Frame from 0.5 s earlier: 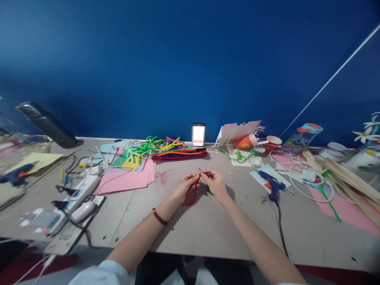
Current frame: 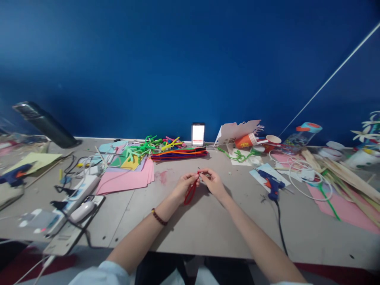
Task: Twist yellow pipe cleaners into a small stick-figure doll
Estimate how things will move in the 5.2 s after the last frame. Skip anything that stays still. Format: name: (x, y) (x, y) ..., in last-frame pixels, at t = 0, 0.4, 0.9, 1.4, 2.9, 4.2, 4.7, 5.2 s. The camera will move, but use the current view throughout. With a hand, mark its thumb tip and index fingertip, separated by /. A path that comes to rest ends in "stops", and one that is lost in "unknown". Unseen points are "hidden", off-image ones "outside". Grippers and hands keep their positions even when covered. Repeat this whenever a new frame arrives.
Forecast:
red pipe cleaner: (192, 188) (192, 188) (197, 186) (202, 180) (206, 173) (188, 170) (176, 167) (173, 171)
left hand: (200, 176)/(198, 177) (200, 176)/(199, 178) (202, 180)/(206, 181) (203, 180)/(206, 180) (201, 180)/(202, 174) (190, 167)/(192, 167) (179, 163)/(183, 165) (175, 167)/(178, 158)
right hand: (200, 174)/(199, 172) (201, 174)/(198, 173) (206, 169)/(206, 170) (214, 163)/(214, 165) (221, 160)/(222, 162) (205, 170)/(205, 171) (203, 172)/(201, 173) (204, 161)/(201, 160)

